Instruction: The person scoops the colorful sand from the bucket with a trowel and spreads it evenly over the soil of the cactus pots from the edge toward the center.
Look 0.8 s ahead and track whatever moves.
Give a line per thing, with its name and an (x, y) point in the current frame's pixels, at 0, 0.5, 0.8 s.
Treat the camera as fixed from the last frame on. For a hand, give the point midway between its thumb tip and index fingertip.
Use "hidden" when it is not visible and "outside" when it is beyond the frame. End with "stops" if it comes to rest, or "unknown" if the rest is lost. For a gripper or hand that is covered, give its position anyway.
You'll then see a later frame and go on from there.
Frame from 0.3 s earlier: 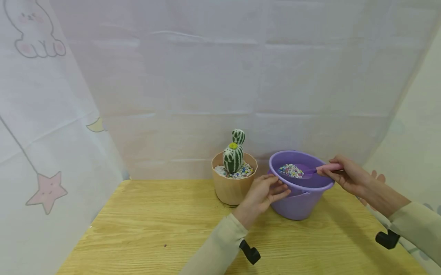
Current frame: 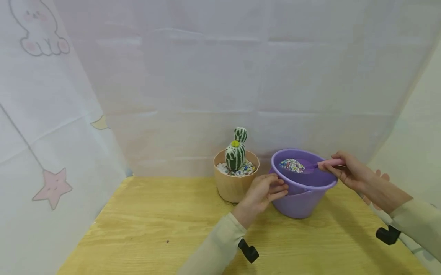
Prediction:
purple trowel with pink handle: (316, 165) (305, 156) (297, 153)
left hand: (273, 177) (264, 176) (257, 172)
right hand: (323, 159) (311, 150) (303, 147)

